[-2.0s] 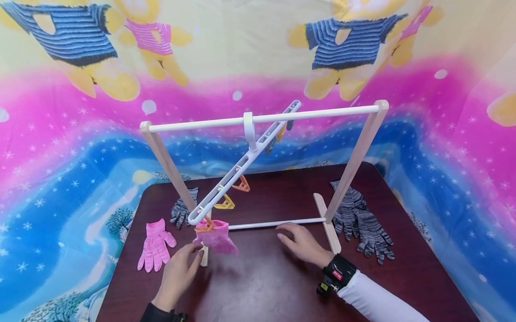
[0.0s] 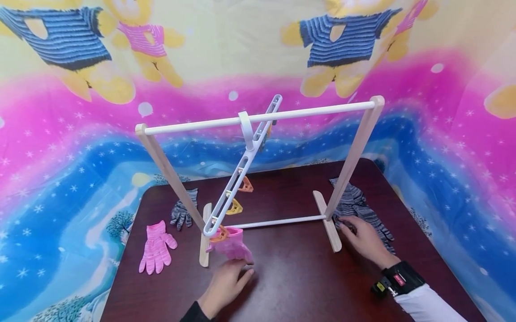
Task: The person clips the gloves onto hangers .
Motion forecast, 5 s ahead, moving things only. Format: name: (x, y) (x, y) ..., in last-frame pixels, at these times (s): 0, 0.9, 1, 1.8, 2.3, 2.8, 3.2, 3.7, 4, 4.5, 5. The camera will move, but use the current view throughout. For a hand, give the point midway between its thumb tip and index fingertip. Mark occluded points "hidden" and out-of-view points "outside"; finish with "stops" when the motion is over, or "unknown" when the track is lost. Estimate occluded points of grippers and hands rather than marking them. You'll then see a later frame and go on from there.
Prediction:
gray striped knit glove: (379, 228) (379, 228) (379, 228) (369, 230) (371, 227) (364, 224) (351, 221) (339, 224) (333, 225) (319, 225) (309, 223)
left hand: (254, 270) (266, 276) (268, 277) (270, 277) (271, 277) (268, 277) (257, 271) (242, 268) (231, 261) (225, 254) (222, 247)
right hand: (344, 222) (379, 217) (379, 216) (373, 216) (375, 212) (372, 211) (361, 212) (350, 216) (343, 217) (329, 218) (319, 217)

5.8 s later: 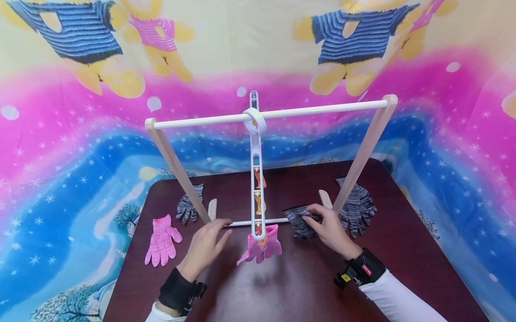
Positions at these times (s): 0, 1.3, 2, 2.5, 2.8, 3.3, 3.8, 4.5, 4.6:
gray striped knit glove: (300, 222) (286, 218) (282, 218) (280, 217) (280, 217) (280, 216) (279, 215) stops
left hand: (234, 228) (252, 206) (260, 207) (262, 206) stops
right hand: (307, 215) (292, 212) (289, 213) (288, 213) (287, 211) stops

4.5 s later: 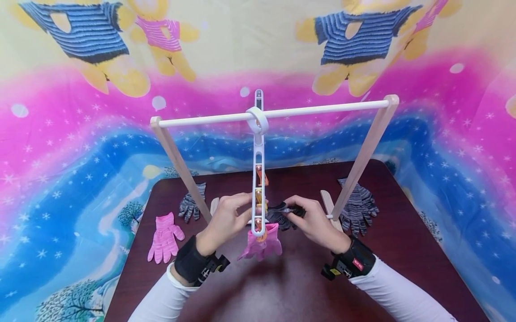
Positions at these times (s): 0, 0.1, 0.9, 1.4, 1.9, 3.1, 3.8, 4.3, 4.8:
left hand: (267, 205) (266, 205) (265, 204) (264, 204) (265, 204) (266, 205) (266, 205) (262, 203) (256, 203)

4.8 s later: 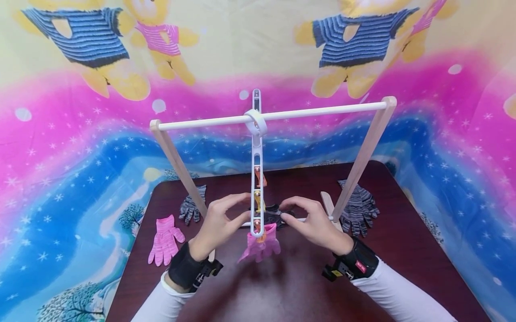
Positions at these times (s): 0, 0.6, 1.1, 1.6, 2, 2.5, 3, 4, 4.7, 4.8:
gray striped knit glove: (272, 216) (258, 222) stops
left hand: (255, 205) (245, 204) (236, 206) (228, 212) (220, 218) (218, 223) (215, 228) (206, 231) (190, 233) (188, 233)
right hand: (284, 212) (293, 210) (296, 214) (300, 217) (301, 220) (300, 223) (300, 229) (294, 239) (283, 246) (281, 248)

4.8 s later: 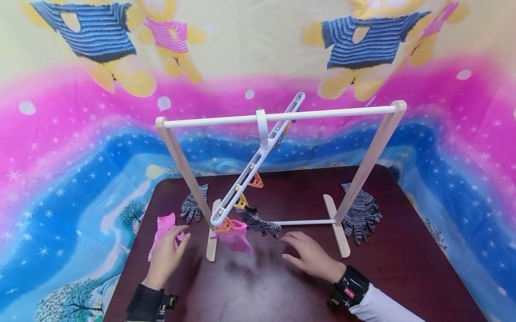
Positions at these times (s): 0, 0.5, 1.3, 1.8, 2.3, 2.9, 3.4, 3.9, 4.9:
pink knit glove: (164, 232) (164, 232) (164, 232) (171, 236) (170, 235) (171, 236) (171, 237) (174, 233) (176, 224)
left hand: (190, 232) (183, 227) (175, 225) (167, 224) (162, 224) (165, 231) (163, 228) (167, 222) (168, 216)
right hand: (284, 249) (274, 256) (263, 261) (261, 261) (260, 262) (261, 262) (262, 262) (264, 261) (273, 257)

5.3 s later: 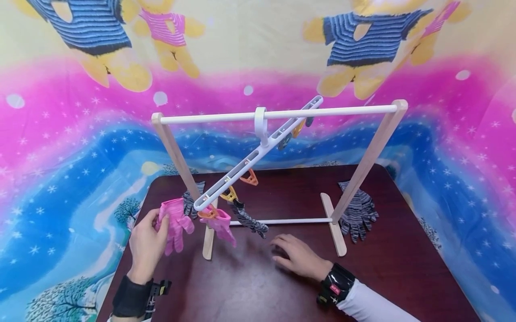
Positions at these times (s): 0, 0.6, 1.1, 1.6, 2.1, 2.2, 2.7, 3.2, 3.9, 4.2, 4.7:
pink knit glove: (175, 223) (185, 219) (192, 217) (204, 214) (215, 214) (218, 214) (222, 206) (228, 196) (236, 190) (239, 194) (242, 199)
left hand: (167, 215) (177, 210) (189, 209) (202, 207) (212, 207) (213, 207) (219, 198) (224, 185) (237, 184) (242, 187) (248, 194)
right hand: (274, 252) (283, 232) (283, 213) (273, 194) (264, 180) (262, 181) (261, 185) (259, 186) (256, 187) (256, 185) (258, 183)

